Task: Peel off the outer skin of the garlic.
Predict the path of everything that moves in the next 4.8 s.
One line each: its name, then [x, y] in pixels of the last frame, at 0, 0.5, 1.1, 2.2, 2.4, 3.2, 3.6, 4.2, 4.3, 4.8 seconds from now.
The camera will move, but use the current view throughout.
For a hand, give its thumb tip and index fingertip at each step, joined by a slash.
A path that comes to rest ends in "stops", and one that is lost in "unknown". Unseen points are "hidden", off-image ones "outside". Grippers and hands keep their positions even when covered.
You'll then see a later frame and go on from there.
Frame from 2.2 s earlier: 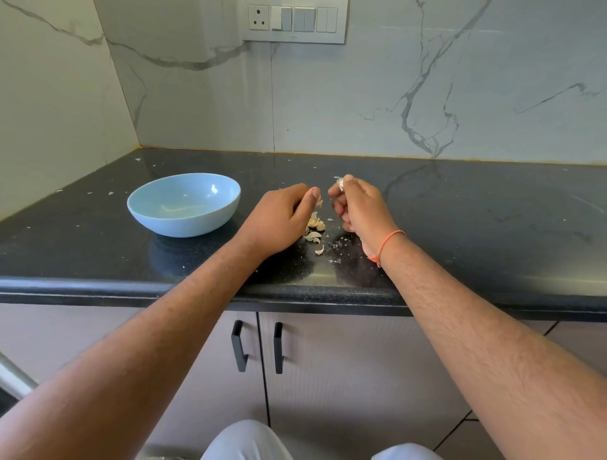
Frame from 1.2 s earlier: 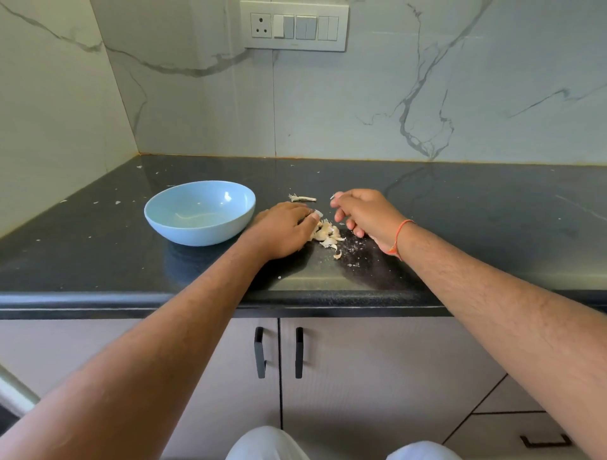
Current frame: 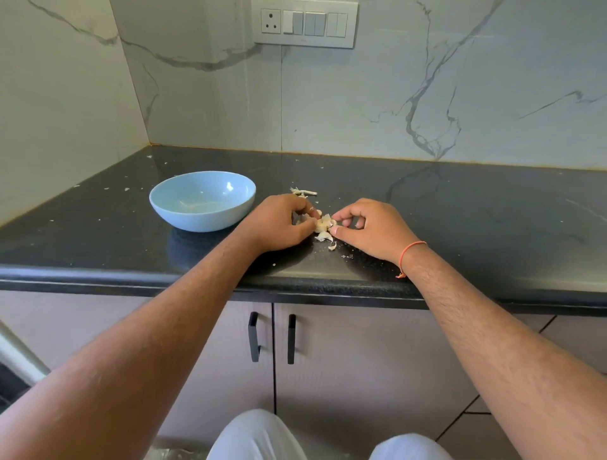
small garlic clove: hidden hidden hidden [331, 204] [328, 209] [319, 208] [322, 206] [322, 205] [322, 205] [348, 200]
left hand: [311, 220]/[316, 221] [316, 219]/[312, 218] [319, 210]/[322, 211] [316, 212]/[320, 201] [329, 221]/[325, 211] [321, 215]/[316, 216] [321, 217]/[319, 214] [319, 209]/[317, 209] [319, 209]/[316, 209] [319, 204]/[314, 204]
right hand: [332, 230]/[331, 223] [334, 227]/[337, 230] [369, 203]/[364, 189] [333, 203]/[332, 203] [330, 209]/[333, 206] [329, 208]/[326, 207] [329, 203]/[327, 209] [329, 206]/[326, 212] [327, 207]/[326, 209] [350, 197]/[350, 198]

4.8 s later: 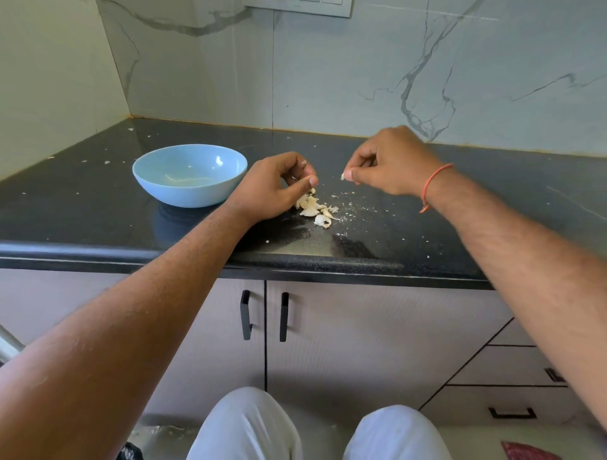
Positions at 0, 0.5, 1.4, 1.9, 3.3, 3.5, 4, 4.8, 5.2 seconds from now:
small garlic clove: [344, 176] [348, 202] [316, 181] stops
right hand: [347, 173]/[346, 174] [349, 193]/[355, 200] [323, 184]/[319, 183] [322, 179]/[319, 187] [323, 186]/[324, 186] [322, 184]/[325, 184] [320, 189]/[323, 186] [323, 182]/[322, 187] [321, 183]/[322, 189]

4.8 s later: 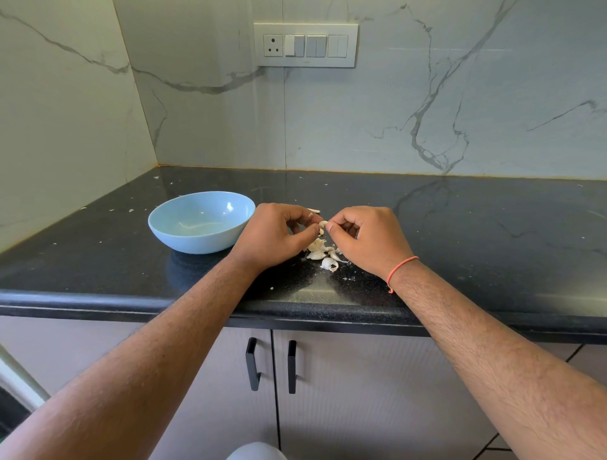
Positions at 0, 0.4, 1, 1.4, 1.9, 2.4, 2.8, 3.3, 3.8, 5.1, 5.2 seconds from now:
left hand: [317, 226]/[320, 223] [317, 227]/[317, 227] [315, 230]/[315, 229] [316, 227]/[314, 228] [314, 227]/[311, 230] [313, 223]/[311, 226] [315, 220]/[315, 221] [318, 224]/[316, 225] [313, 226]/[312, 224] [311, 227]/[314, 232] [310, 228]/[314, 234]

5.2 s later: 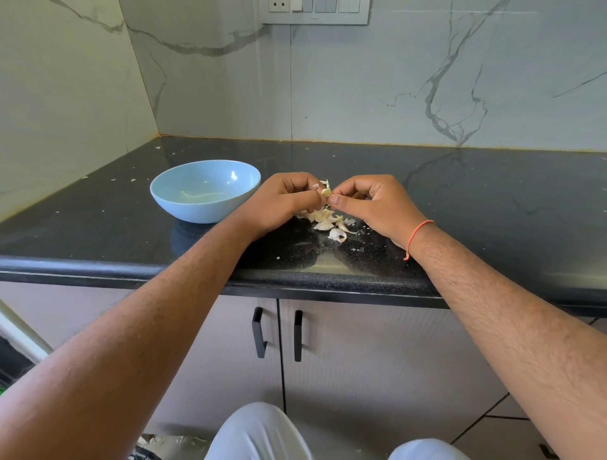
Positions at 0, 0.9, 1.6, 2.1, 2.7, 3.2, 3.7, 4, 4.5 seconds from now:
left hand: [317, 198]/[322, 204] [322, 188]/[321, 189] [327, 195]/[329, 185] [327, 194]/[326, 193] [324, 192]/[324, 195] [330, 194]/[329, 191] [322, 190]/[324, 191] [322, 184]/[326, 192] [316, 191]/[321, 187]
right hand: [330, 198]/[332, 200] [341, 189]/[342, 197] [339, 188]/[339, 189] [340, 187]/[339, 190] [332, 197]/[333, 189] [331, 195]/[337, 189] [331, 195]/[332, 193] [336, 193]/[335, 189] [336, 197]/[336, 188]

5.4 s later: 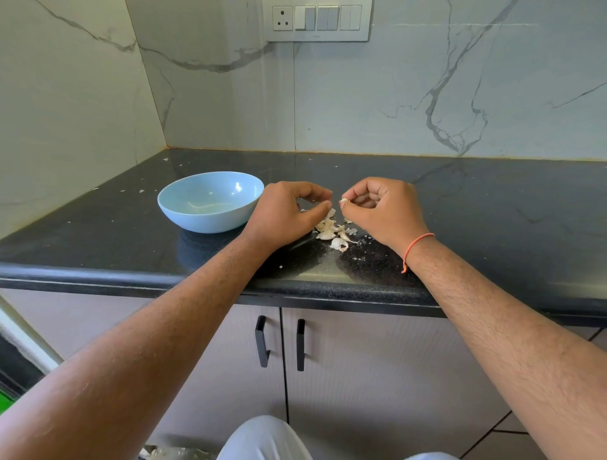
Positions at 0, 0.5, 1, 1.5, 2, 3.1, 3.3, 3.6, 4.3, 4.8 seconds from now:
small garlic clove: [343, 201] [335, 201] [335, 200] [334, 202] [334, 198] [334, 197] [335, 199] [332, 179] hidden hidden
left hand: [325, 202]/[330, 196] [331, 203]/[330, 202] [326, 200]/[327, 204] [328, 204]/[330, 203] [326, 204]/[325, 207] [326, 200]/[327, 200] [327, 207]/[336, 195] [326, 182]/[329, 174] [195, 187]/[209, 192] [281, 209]/[291, 199]
right hand: [343, 202]/[346, 200] [338, 206]/[338, 200] [336, 205]/[340, 199] [335, 210]/[338, 202] [336, 204]/[338, 198] [339, 201]/[340, 200] [340, 201]/[341, 200] [334, 184]/[337, 181] [228, 191]/[226, 198] [311, 211]/[306, 209]

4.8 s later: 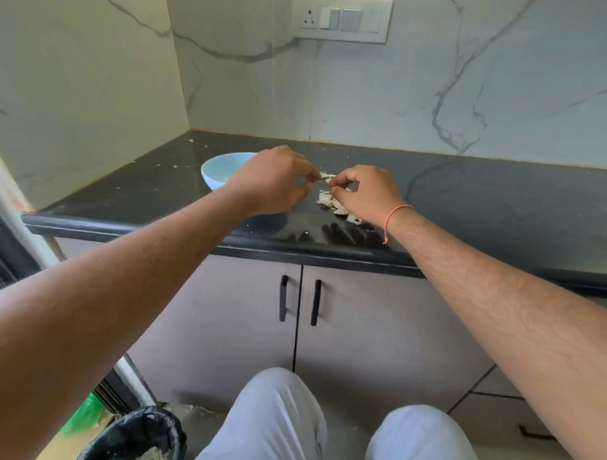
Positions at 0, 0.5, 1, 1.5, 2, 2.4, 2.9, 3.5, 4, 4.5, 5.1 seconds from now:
small garlic clove: hidden [351, 216] [353, 195] [364, 189] [379, 207] [362, 180] stops
left hand: [310, 184]/[317, 177] [348, 208]/[353, 204] [351, 199]/[348, 199] [348, 198]/[346, 194] [341, 190]/[348, 186] [355, 192]/[357, 171] [358, 179]/[359, 175] [351, 175]/[355, 177] [354, 176]/[352, 180] stops
right hand: [333, 188]/[328, 187] [357, 218]/[356, 213] [362, 195]/[360, 188] [366, 189]/[369, 189] [379, 202]/[384, 205] [363, 179]/[368, 186] [364, 178]/[361, 186] [363, 174]/[361, 184] [362, 177]/[360, 179] [360, 179]/[360, 179] [359, 184]/[363, 182]

